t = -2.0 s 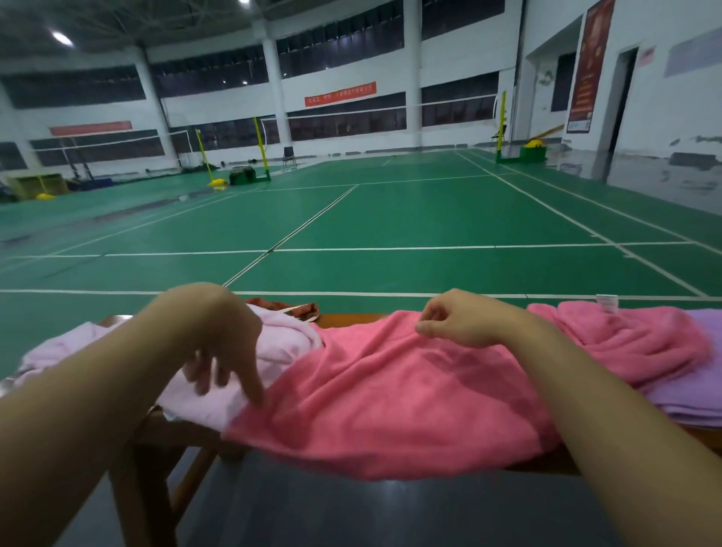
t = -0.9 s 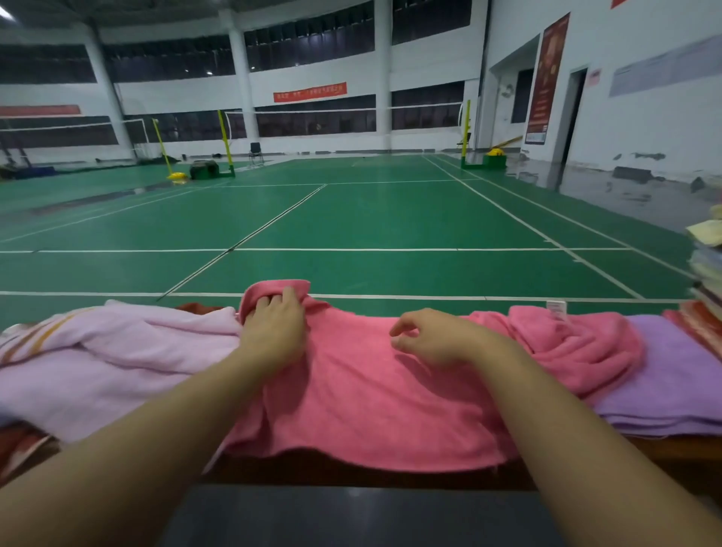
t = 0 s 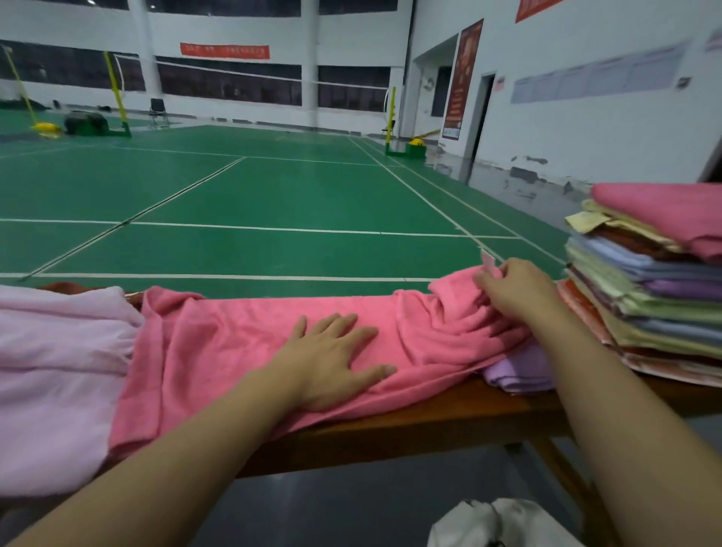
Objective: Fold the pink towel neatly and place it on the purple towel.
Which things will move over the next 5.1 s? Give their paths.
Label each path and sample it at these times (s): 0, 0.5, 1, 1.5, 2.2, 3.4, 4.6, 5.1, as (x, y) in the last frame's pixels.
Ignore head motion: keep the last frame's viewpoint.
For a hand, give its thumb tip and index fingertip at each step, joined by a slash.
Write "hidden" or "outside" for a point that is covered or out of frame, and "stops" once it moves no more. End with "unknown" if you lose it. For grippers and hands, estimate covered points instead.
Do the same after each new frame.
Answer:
pink towel: (316, 355) (335, 359) (338, 358) (343, 360) (355, 367) (354, 368) (366, 367) (374, 370)
left hand: (389, 367)/(374, 326) (387, 381)/(378, 332) (383, 380)/(375, 333) (386, 381)/(377, 333) (387, 383)/(377, 336) (420, 390)/(397, 335) (426, 383)/(400, 330) (474, 381)/(447, 330)
right hand: (476, 270)/(489, 296) (522, 259)/(567, 243) (546, 297)/(552, 298) (529, 280)/(533, 291) (521, 277)/(535, 291) (553, 317)/(545, 313) (558, 323)/(534, 282) (597, 225)/(564, 219)

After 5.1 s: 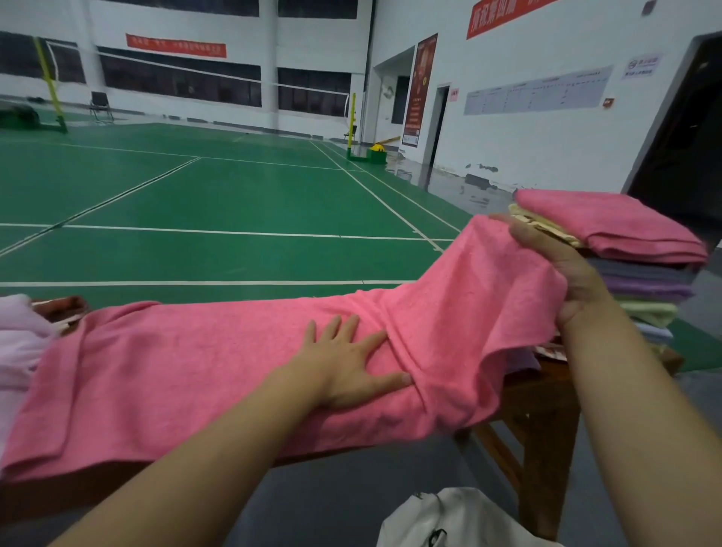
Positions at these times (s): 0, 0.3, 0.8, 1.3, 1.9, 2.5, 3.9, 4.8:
pink towel: (310, 370) (333, 378) (258, 382) (243, 382) (214, 387) (260, 378) (254, 360) (255, 404)
left hand: (406, 375)/(385, 328) (393, 335)/(391, 315) (148, 327)/(122, 342) (81, 359)/(68, 375) (107, 338)/(104, 334) (219, 379)/(223, 347) (183, 365)/(175, 377) (196, 434)/(135, 451)

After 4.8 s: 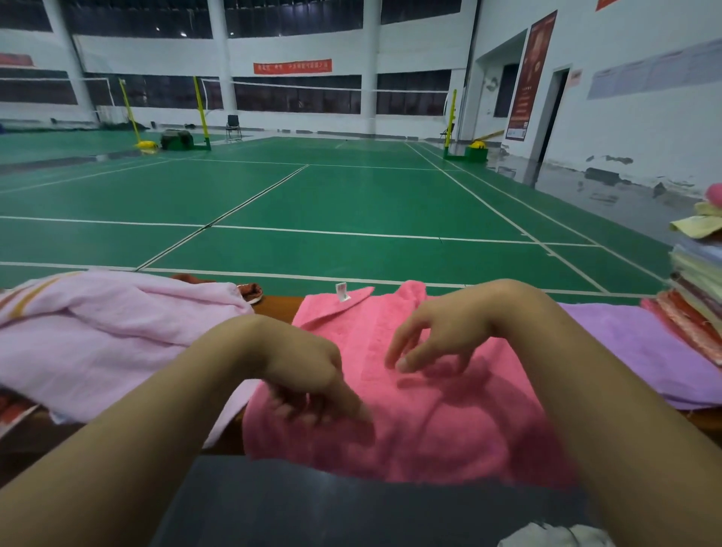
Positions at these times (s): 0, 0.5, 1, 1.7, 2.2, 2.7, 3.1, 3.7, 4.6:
pink towel: (412, 395) (403, 380) (409, 381) (407, 380) (408, 380) (414, 363) (404, 288) (413, 347) (420, 329)
left hand: (371, 413)/(326, 418) (372, 328)/(355, 312) (358, 320)/(336, 309) (336, 350)/(339, 328) (330, 346)/(328, 336) (327, 306)/(326, 299) (307, 238)/(311, 234) (366, 297)/(362, 297) (421, 335)/(400, 302)
right hand: (396, 366)/(385, 361) (411, 339)/(418, 296) (423, 325)/(425, 299) (481, 363)/(465, 332) (490, 367)/(486, 344) (482, 317)/(483, 308) (499, 234)/(490, 234) (498, 317)/(503, 319) (491, 285)/(484, 268)

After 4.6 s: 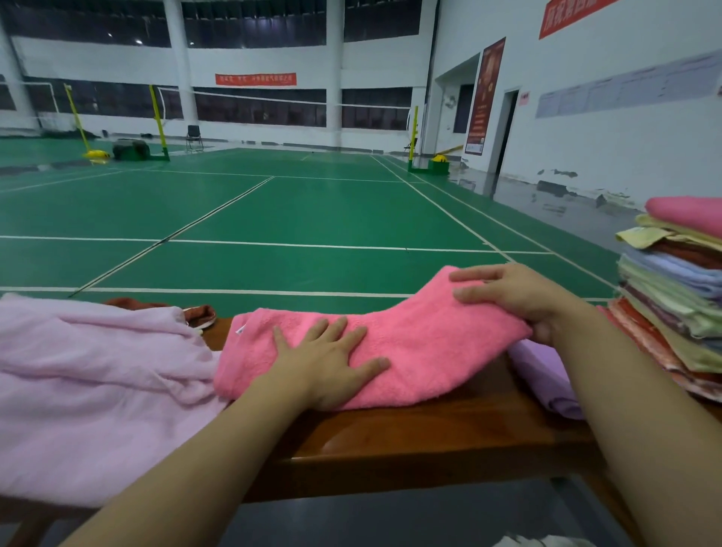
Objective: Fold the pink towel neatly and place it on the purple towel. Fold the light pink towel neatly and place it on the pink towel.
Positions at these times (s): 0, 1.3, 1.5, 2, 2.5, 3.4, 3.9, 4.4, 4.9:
pink towel: (384, 350) (372, 346) (390, 326) (604, 334) (621, 352) (649, 360) stops
light pink striped towel: (102, 350) (102, 350) (102, 350) (102, 350) (102, 350) (102, 350) outside (124, 316) (304, 344)
left hand: (386, 356)/(363, 320) (337, 315)/(322, 332) (351, 300)/(330, 289) (545, 320)/(519, 280) (541, 343)/(527, 328) (201, 300)/(193, 279) (157, 272)/(140, 281) (282, 266)/(273, 265) (320, 337)/(316, 325)
right hand: (454, 300)/(446, 283) (404, 324)/(423, 332) (419, 292)/(429, 293) (622, 294)/(637, 277) (535, 307)/(539, 309) (201, 310)/(217, 318) (179, 309)/(201, 307) (304, 264)/(335, 299) (476, 337)/(495, 334)

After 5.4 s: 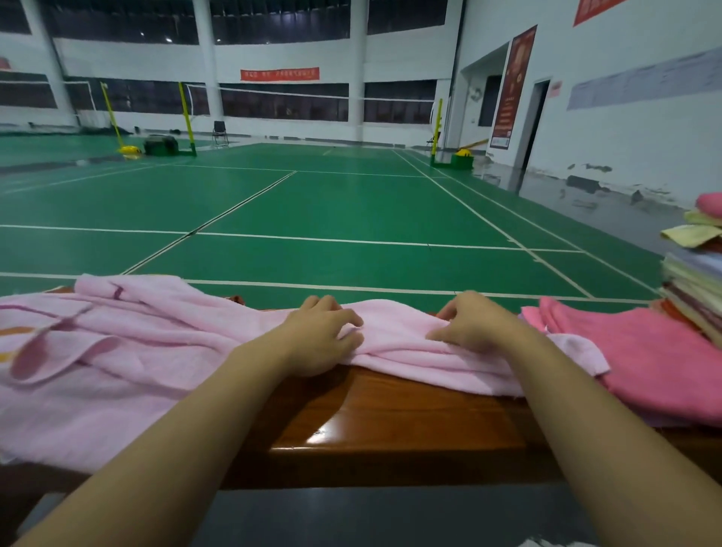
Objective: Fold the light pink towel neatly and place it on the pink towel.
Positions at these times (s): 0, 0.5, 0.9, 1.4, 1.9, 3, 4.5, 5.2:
light pink striped towel: (327, 333) (338, 366) (352, 347) (345, 342) (340, 340) (343, 335) (378, 362) (357, 366)
left hand: (361, 332)/(363, 323) (413, 364)/(390, 365) (434, 356)/(421, 330) (451, 360)/(437, 355) (457, 372)/(448, 346) (461, 384)/(448, 345) (156, 275)/(155, 287) (48, 331)/(29, 338)
right hand: (429, 336)/(441, 334) (473, 357)/(484, 350) (507, 272)/(499, 272) (519, 340)/(523, 342) (494, 319)/(495, 331) (552, 353)/(557, 342) (280, 320)/(277, 327) (291, 313)/(289, 327)

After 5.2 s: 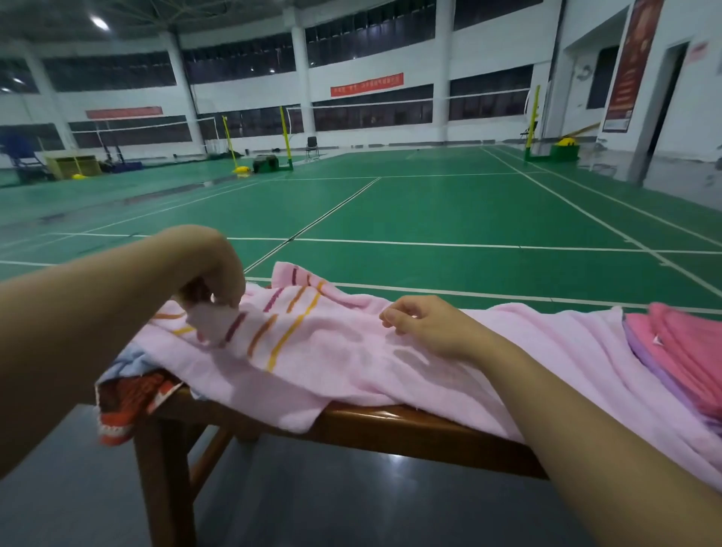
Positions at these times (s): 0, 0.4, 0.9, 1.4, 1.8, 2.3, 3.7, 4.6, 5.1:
light pink striped towel: (440, 367) (441, 359) (432, 360) (422, 367) (418, 368) (413, 367) (428, 390) (432, 411) (448, 395)
left hand: (217, 313)/(206, 317) (333, 285)/(326, 292) (415, 298)/(409, 290) (481, 362)/(462, 338) (491, 381)/(472, 337) (574, 396)/(543, 344) (366, 325)/(343, 322) (349, 398)/(344, 414) (401, 340)/(391, 323)
right hand: (384, 308)/(382, 320) (418, 309)/(414, 313) (608, 350)/(609, 342) (603, 365)/(604, 359) (615, 337)/(590, 315) (649, 327)/(626, 277) (413, 291)/(409, 297) (446, 319)/(438, 327) (474, 345)/(476, 322)

